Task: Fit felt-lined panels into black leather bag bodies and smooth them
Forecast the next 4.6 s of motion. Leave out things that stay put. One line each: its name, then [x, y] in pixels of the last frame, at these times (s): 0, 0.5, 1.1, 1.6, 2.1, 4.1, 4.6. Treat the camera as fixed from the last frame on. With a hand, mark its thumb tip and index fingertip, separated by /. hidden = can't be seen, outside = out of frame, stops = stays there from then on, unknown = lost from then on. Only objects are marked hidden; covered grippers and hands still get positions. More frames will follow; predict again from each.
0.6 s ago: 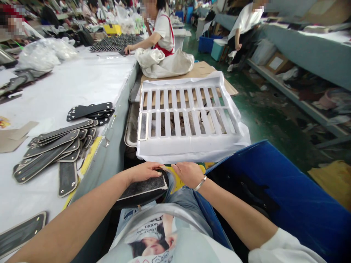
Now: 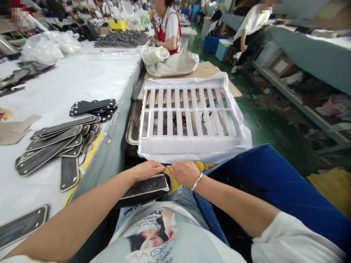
black leather bag body: [141, 188] [130, 187] [130, 188] [129, 186] [127, 187] [118, 189] [125, 190]
yellow plastic smoothing tool: [177, 179] [190, 183] [180, 193] [180, 188] [177, 187] [156, 162] [134, 175]
left hand: [168, 168]/[164, 177] [165, 193]/[164, 165] [163, 189]/[166, 165] [160, 186]/[168, 165] [159, 190]/[166, 169] [146, 194]/[147, 169] [82, 185]/[106, 176]
right hand: [169, 167]/[175, 170] [186, 171]/[190, 182] [177, 191]/[178, 190] [172, 186]/[174, 184] [170, 187]/[171, 184] [151, 159]/[150, 164] [129, 169]/[129, 166]

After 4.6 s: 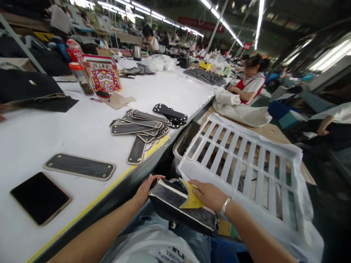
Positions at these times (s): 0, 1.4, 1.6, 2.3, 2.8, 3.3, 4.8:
black leather bag body: [181, 207] [185, 209] [186, 212] [179, 209] [177, 206] [174, 209] [181, 204]
yellow plastic smoothing tool: [192, 198] [175, 188] [178, 195] [208, 212] [208, 246] [201, 238] [194, 245]
left hand: [153, 175]/[165, 179] [157, 179]/[163, 181] [161, 183]/[166, 181] [161, 179]/[165, 182] [155, 182]/[162, 180] [156, 184]/[164, 181] [160, 196]/[160, 190]
right hand: [192, 189]/[188, 184] [161, 180]/[167, 181] [165, 184]/[169, 185] [204, 193]/[200, 204] [204, 231]/[200, 232] [202, 223]/[200, 216] [185, 246]/[184, 246]

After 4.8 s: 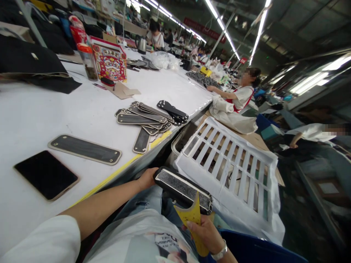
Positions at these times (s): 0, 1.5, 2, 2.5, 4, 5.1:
black leather bag body: [183, 190] hidden [184, 192] [185, 191] [188, 194] [189, 194]
yellow plastic smoothing tool: [194, 221] [145, 189] [151, 184] [150, 189] [168, 205] [182, 168]
right hand: [187, 222]/[184, 224] [145, 183]/[139, 184] [153, 176]/[147, 181] [152, 179]/[144, 187] [167, 191]/[157, 201] [173, 163]/[167, 164]

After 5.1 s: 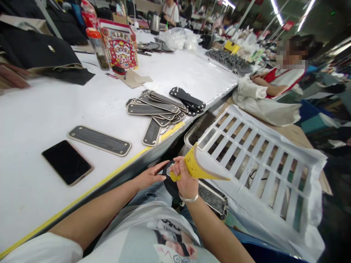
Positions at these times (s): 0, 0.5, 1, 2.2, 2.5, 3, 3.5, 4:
black leather bag body: [200, 195] [196, 185] [196, 193] [213, 192] [211, 192] [215, 198] [207, 196] [202, 194]
yellow plastic smoothing tool: [193, 167] [163, 164] [291, 216] [266, 188] [262, 189] [301, 226] [280, 229] hidden
left hand: [165, 178]/[170, 161] [165, 175]/[169, 167] [170, 176]/[172, 162] [225, 213]/[232, 205] [222, 211]/[228, 204] [222, 205]/[224, 196] [225, 218]/[226, 196] [220, 215]/[224, 196]
right hand: [183, 160]/[176, 161] [154, 162]/[152, 165] [289, 203]/[273, 201] [263, 181]/[251, 185] [256, 183]/[243, 186] [293, 211]/[270, 208] [279, 217]/[260, 213] unknown

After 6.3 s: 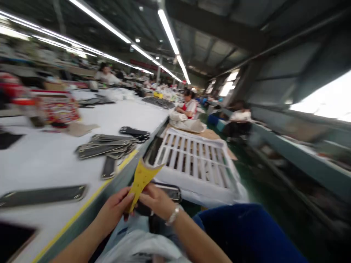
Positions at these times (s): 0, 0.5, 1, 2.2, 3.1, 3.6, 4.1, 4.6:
black leather bag body: [163, 193] [160, 193] [158, 195] [153, 192] [154, 195] [163, 192] [159, 192] [158, 191]
yellow plastic smoothing tool: [140, 183] outside hidden [53, 172] [53, 172] [53, 172] [53, 172] hidden
black felt-lined panel: [43, 196] [43, 196] [43, 196] [43, 196] [43, 196] [45, 198] [50, 171] [148, 208]
left hand: [135, 194]/[138, 198] outside unknown
right hand: [148, 192]/[144, 185] [172, 199]/[170, 184] [178, 201]/[175, 178] [162, 181]/[162, 177] [161, 181]/[161, 177] [175, 181]/[172, 175] [176, 180]/[172, 174] [182, 185]/[167, 203]

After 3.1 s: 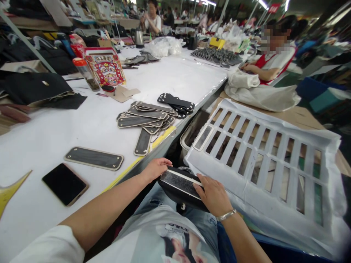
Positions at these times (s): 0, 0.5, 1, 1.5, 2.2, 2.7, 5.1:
black leather bag body: [184, 187] [196, 189] [191, 189] [189, 185] [189, 185] [187, 184] [211, 178]
black felt-lined panel: [94, 159] [94, 159] [93, 141] [179, 206] [189, 192] [173, 190] [189, 188]
left hand: [170, 170]/[175, 166] [125, 178]/[123, 157] [84, 146]/[88, 145] [152, 186]/[151, 177] [165, 179]/[162, 181] unknown
right hand: [197, 185]/[197, 176] [220, 200]/[216, 185] [226, 211]/[220, 193] [236, 225]/[201, 233] [231, 210]/[228, 211] [215, 213]/[210, 206] [232, 203]/[235, 215]

